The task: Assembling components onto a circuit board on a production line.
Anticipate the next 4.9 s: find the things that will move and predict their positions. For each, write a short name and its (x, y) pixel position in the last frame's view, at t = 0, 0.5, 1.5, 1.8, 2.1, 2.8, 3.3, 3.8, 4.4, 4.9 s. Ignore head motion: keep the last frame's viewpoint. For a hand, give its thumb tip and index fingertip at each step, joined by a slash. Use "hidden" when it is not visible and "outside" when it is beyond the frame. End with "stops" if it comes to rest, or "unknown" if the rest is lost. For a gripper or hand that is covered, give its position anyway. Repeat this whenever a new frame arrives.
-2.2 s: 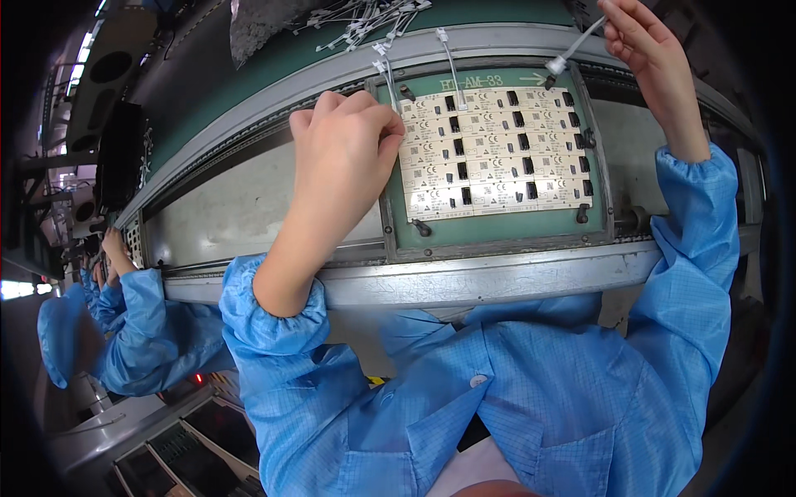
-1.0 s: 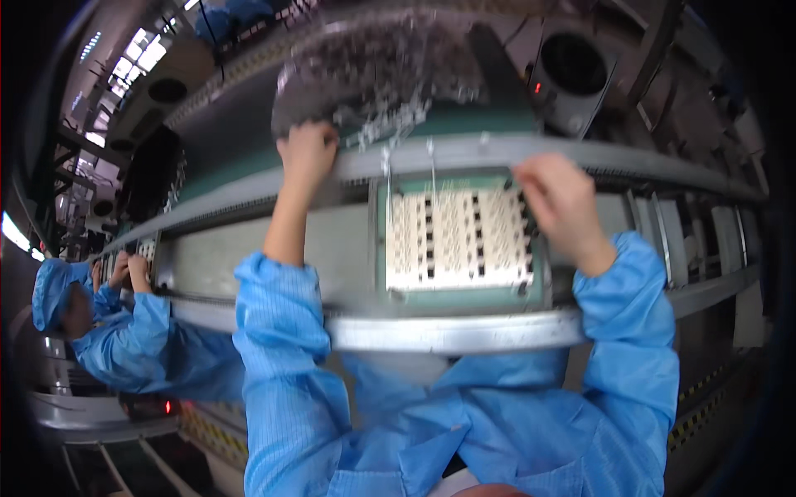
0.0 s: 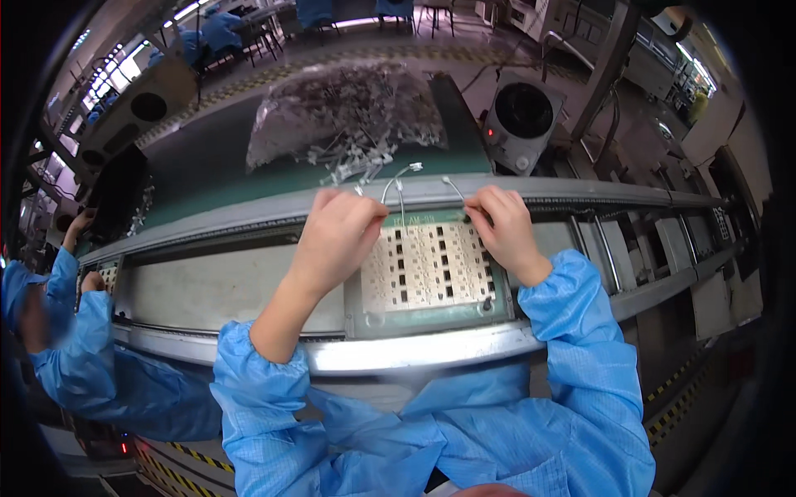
short gray cable with white connectors: (461, 195) (441, 199) (442, 200) (441, 202) (443, 202) (445, 212) stops
curved gray cable with white connectors: (391, 183) (379, 183) (380, 188) (380, 188) (364, 183) (390, 239) (372, 215) (376, 234) (381, 232) (371, 234)
left hand: (370, 215)/(374, 210) (373, 215)/(368, 213) (371, 212)/(367, 209) (371, 213)/(367, 210) (355, 208)/(350, 207) (364, 260)/(364, 254) (364, 249)/(365, 240) (366, 258)/(367, 249) (367, 266)/(370, 260) (357, 267)/(360, 264)
right hand: (471, 209)/(473, 204) (460, 224)/(458, 219) (458, 221)/(459, 216) (458, 224)/(457, 219) (467, 233)/(457, 227) (358, 168)/(354, 163) (379, 99)/(379, 95) (441, 80)/(435, 85) (458, 108)/(452, 104) (487, 173)/(481, 168)

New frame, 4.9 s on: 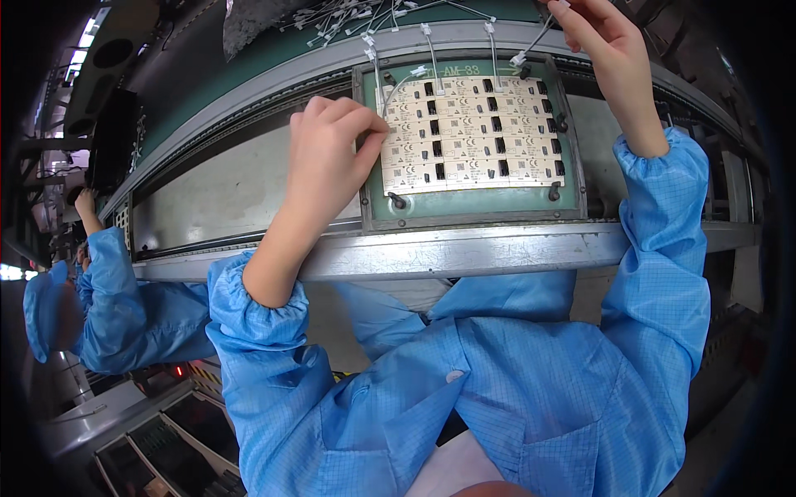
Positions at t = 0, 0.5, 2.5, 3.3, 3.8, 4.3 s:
left hand: (377, 136)/(381, 131) (373, 130)/(374, 126) (352, 25)/(346, 21) outside (341, 130)/(360, 114) (371, 154)/(381, 146)
right hand: (551, 6)/(541, 0) (550, 14)/(542, 10) (455, 67)/(455, 50) (459, 97)/(454, 98) (477, 113)/(473, 105) (471, 100)/(476, 94)

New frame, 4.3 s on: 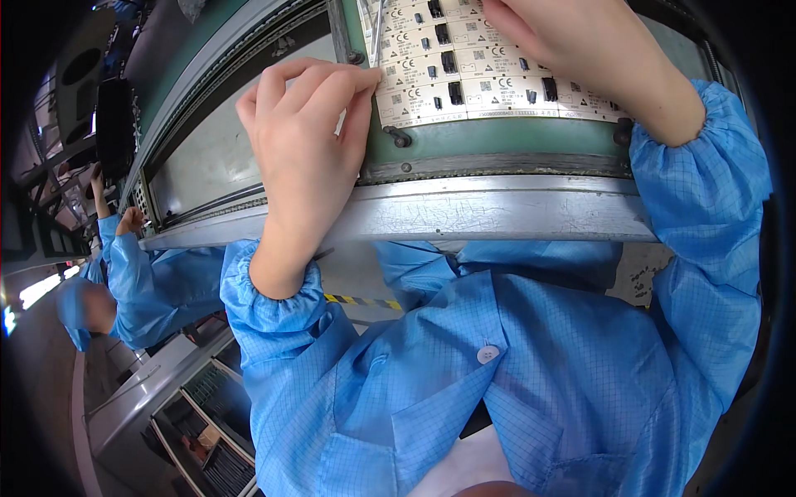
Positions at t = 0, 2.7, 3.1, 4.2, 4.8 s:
short gray cable with white connectors: (378, 34) (390, 45) stops
right hand: (482, 7)/outside (483, 39)/(480, 31) (468, 30)/(467, 19) outside (517, 21)/(522, 16)

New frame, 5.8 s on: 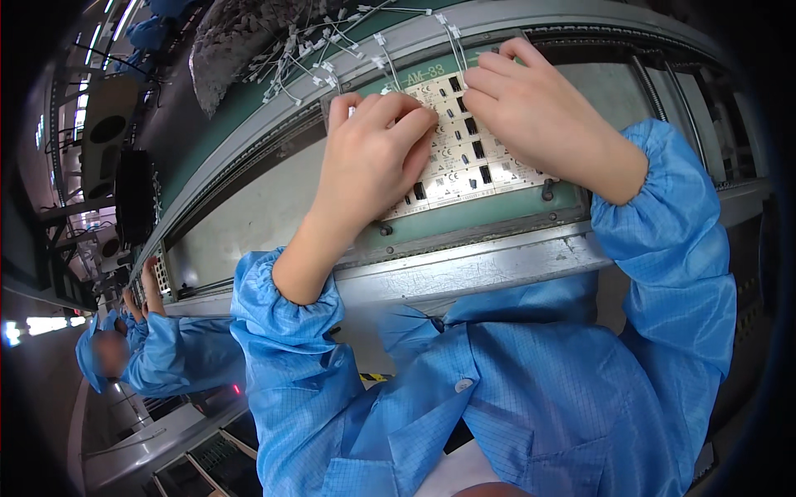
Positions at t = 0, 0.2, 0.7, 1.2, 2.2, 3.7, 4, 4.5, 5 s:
short gray cable with white connectors: (463, 56) (456, 67) (462, 73) (468, 79) stops
short gray cable with white connectors: (391, 82) (383, 82) (390, 85) (398, 89) (386, 92) (398, 108) stops
short gray cable with white connectors: hidden hidden hidden hidden hidden (493, 76) (512, 89) (498, 84) (476, 82)
short gray cable with white connectors: hidden hidden hidden hidden hidden hidden (381, 167) (372, 165) (353, 163)
left hand: (423, 134)/(431, 121) (417, 130)/(425, 116) (409, 127)/(408, 122) (415, 128)/(416, 121) (404, 149)/(402, 131) (314, 117)/(308, 108) (382, 215)/(381, 208) (375, 215)/(375, 209) (357, 217)/(361, 207)
right hand: (483, 111)/(482, 107) (490, 115)/(489, 110) (344, 48)/(343, 44) outside outside (523, 116)/(519, 109) (531, 129)/(529, 121) (525, 122)/(517, 116) (530, 124)/(495, 118)

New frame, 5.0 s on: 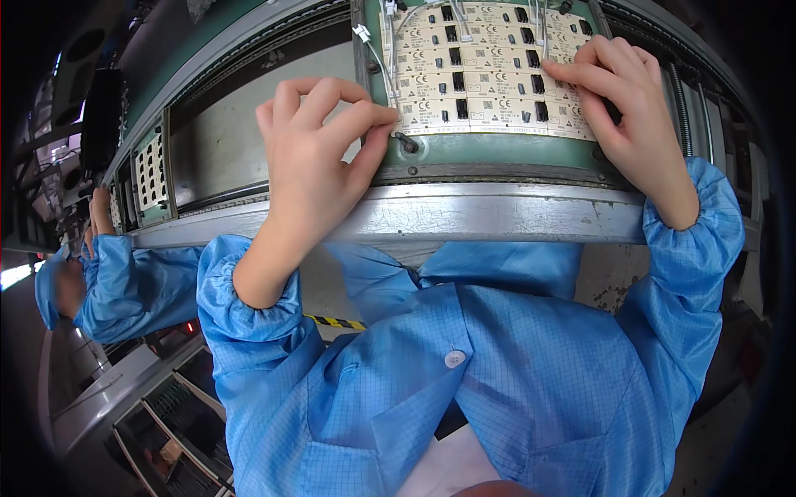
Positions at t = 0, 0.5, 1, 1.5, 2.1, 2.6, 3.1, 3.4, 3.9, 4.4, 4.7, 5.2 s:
short gray cable with white connectors: hidden hidden hidden hidden outside outside (546, 38) (539, 43) (540, 41) (545, 43) (542, 43) (539, 47)
left hand: (375, 131)/(387, 119) (372, 156)/(396, 125) (365, 146)/(397, 123) outside outside outside outside outside (473, 6)/(476, 2) (472, 8)/(476, 5) (476, 17)/(477, 10) (430, 1)/outside
right hand: (590, 86)/(556, 67) (597, 88)/(561, 68) (603, 85)/(569, 68) outside outside unknown

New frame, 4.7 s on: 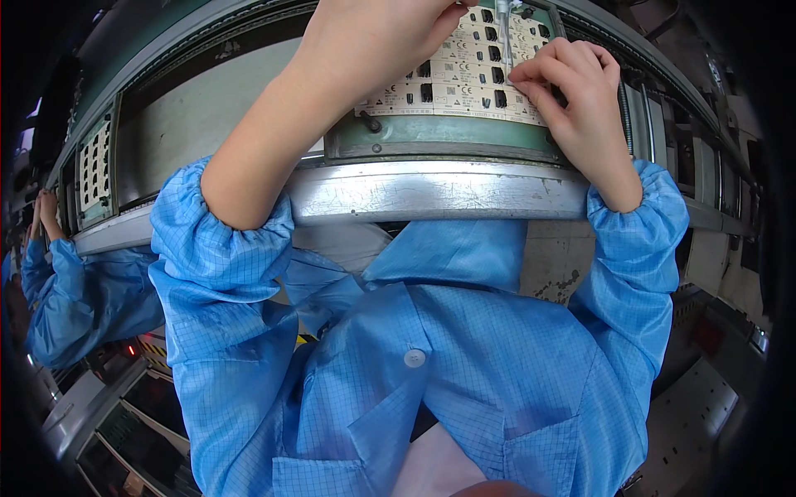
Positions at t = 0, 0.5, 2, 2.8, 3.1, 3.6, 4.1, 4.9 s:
short gray cable with white connectors: hidden outside (424, 14) (440, 23) (440, 23) (440, 23) (440, 23) hidden
short gray cable with white connectors: hidden hidden hidden (579, 36) (530, 64) (506, 54) (514, 69) (505, 69)
short gray cable with white connectors: hidden hidden hidden outside outside hidden hidden (443, 29)
left hand: (453, 12)/(454, 6) outside (412, 51)/(410, 45) outside outside outside outside (417, 70)/(423, 64)

